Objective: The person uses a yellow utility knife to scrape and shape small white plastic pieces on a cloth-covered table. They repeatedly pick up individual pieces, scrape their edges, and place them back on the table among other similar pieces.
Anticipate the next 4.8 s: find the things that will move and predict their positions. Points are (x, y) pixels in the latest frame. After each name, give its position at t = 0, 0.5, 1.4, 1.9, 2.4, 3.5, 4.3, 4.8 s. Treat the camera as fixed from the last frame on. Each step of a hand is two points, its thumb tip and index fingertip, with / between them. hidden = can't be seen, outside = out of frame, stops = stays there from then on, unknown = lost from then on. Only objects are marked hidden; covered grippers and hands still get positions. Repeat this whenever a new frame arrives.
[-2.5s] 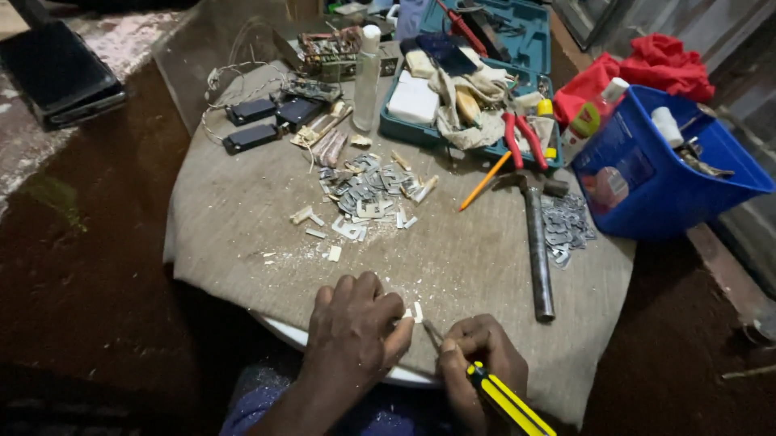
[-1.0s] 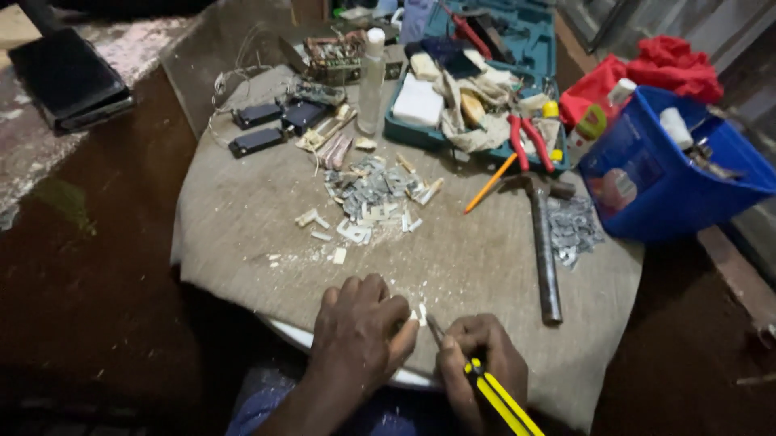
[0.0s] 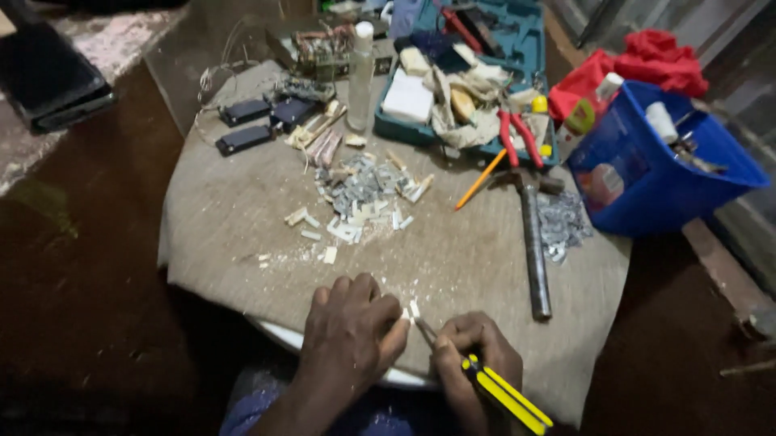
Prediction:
yellow and black screwdriver: (479, 373) (477, 366) (482, 370) (482, 367) (478, 359) (509, 365) (508, 357) (522, 311)
right hand: (439, 335)/(449, 353) (439, 330)/(442, 341) (444, 330)/(445, 341) (447, 329)/(447, 339) (444, 324)/(446, 337) (467, 328)/(477, 341) (465, 325)/(473, 332) (480, 303)/(471, 308)

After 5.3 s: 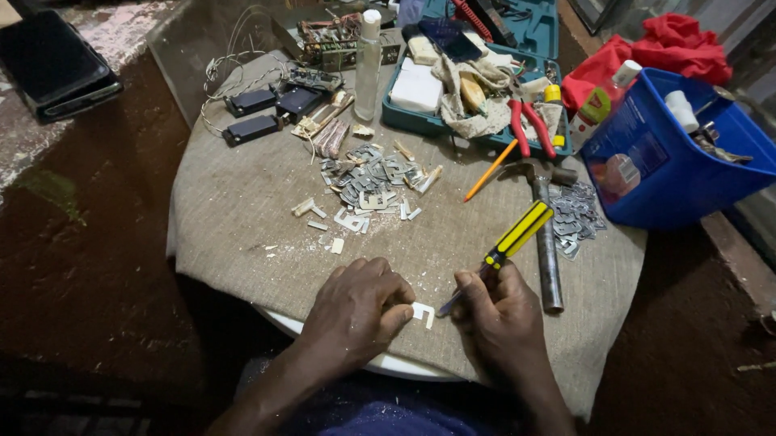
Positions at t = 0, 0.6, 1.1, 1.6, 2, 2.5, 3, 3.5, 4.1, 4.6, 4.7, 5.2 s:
yellow and black screwdriver: (498, 256) (489, 253) (486, 255) (485, 256) (478, 261) (483, 258) (486, 255) (475, 250) (468, 256) (537, 255) (536, 255) (521, 258)
small white-coated E-shaped plate: (421, 312) (422, 315) (421, 314) (423, 313) (421, 316) (420, 313) (419, 315) (419, 315) (418, 315) (416, 298) (415, 289) (419, 309)
right hand: (460, 274)/(467, 286) (456, 271)/(457, 282) (447, 282)/(454, 286) (445, 282)/(452, 291) (447, 281)/(452, 287) (449, 278)/(454, 284) (448, 271)/(451, 280) (439, 275)/(440, 283) (440, 272)/(445, 280) (497, 260)/(500, 271) (496, 260)/(497, 269) (479, 266)/(484, 266)

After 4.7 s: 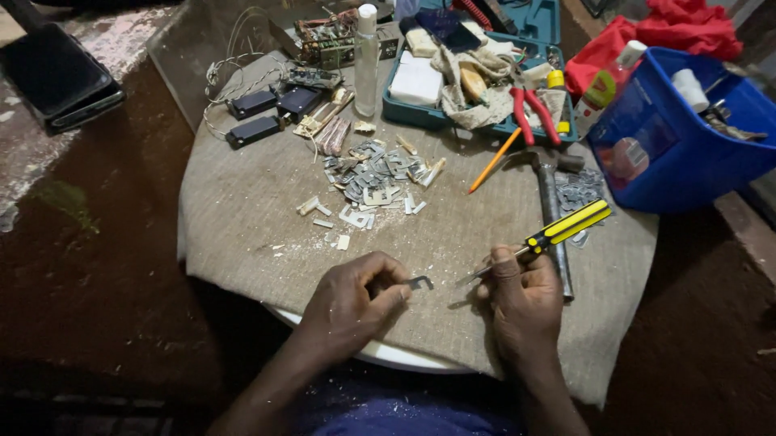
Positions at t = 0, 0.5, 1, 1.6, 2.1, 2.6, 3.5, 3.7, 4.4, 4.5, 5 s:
yellow and black screwdriver: (537, 242) (522, 247) (513, 249) (522, 255) (511, 261) (490, 269) (540, 266) (524, 260) (488, 247) (496, 245) (496, 248)
small white-coated E-shaped plate: (416, 282) (422, 301) (419, 300) (420, 306) (410, 308) (400, 310) (420, 299) (423, 298) (429, 301) stops
left hand: (407, 293)/(407, 294) (399, 310)/(414, 302) (413, 309)/(410, 288) (406, 314)/(413, 303) (398, 298)/(410, 296) (398, 291)/(412, 276) (402, 303)/(427, 265) (411, 306)/(404, 297) (407, 309)/(421, 298) (408, 307)/(422, 298) (412, 304)/(423, 296)
right hand: (497, 250)/(498, 258) (479, 256)/(485, 256) (466, 258)/(473, 267) (474, 260)/(481, 268) (485, 258)/(464, 278) (457, 271)/(453, 281) (515, 251)/(490, 267) (500, 250)/(478, 267) (462, 252)/(455, 276) (466, 250)/(459, 267) (468, 254)/(460, 268)

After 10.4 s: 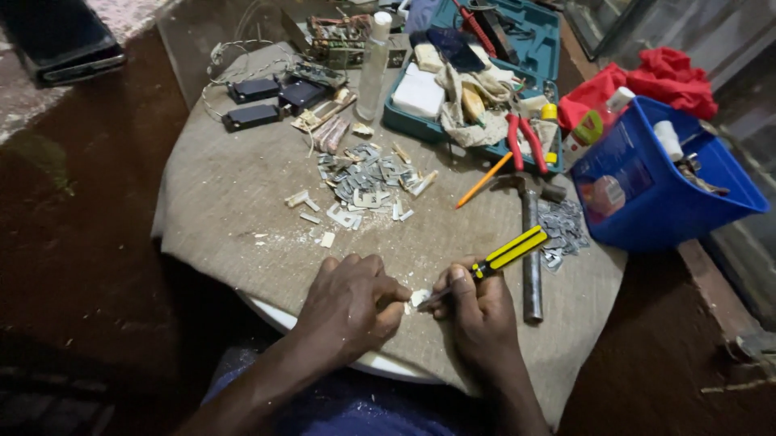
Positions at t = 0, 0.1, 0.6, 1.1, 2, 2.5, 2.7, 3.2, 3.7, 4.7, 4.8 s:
yellow and black screwdriver: (485, 268) (491, 271) (494, 271) (507, 276) (482, 294) stops
small white-coated E-shaped plate: (417, 300) (421, 301) (415, 300) (413, 305) (401, 303) stops
left hand: (401, 310)/(409, 301) (400, 309)/(408, 301) (411, 312)/(404, 296) (395, 298)/(404, 303) (389, 293)/(400, 300) stops
right hand: (457, 269)/(446, 282) (458, 269)/(452, 279) (465, 270)/(463, 273) (482, 268)/(475, 275) (447, 288)/(443, 292) (442, 291)/(435, 293) stops

